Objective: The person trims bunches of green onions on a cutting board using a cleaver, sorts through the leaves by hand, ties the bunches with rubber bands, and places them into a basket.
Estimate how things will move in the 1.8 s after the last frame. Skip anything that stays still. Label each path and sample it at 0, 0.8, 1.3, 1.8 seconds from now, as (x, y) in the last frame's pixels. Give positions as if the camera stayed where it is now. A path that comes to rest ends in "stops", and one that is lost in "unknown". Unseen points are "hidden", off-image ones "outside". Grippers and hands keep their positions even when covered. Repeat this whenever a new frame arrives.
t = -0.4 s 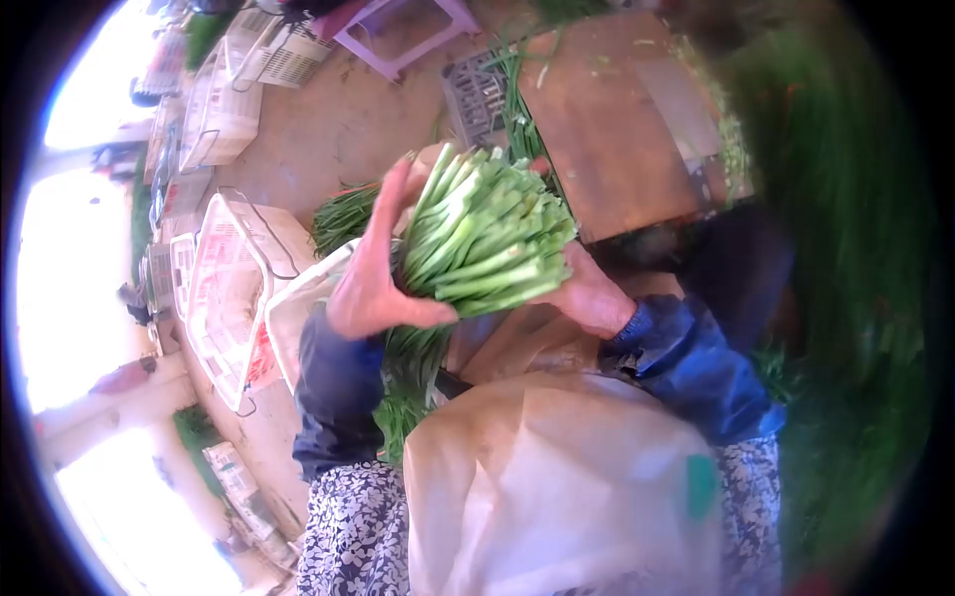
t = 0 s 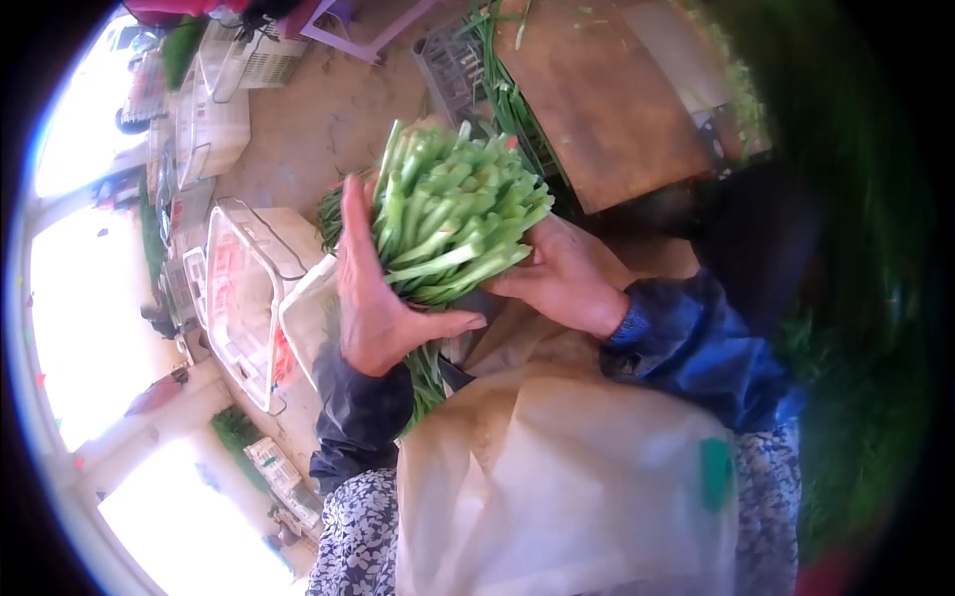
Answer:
bunch of green onions tied with a red band: (448, 223) hidden (447, 266) (475, 250)

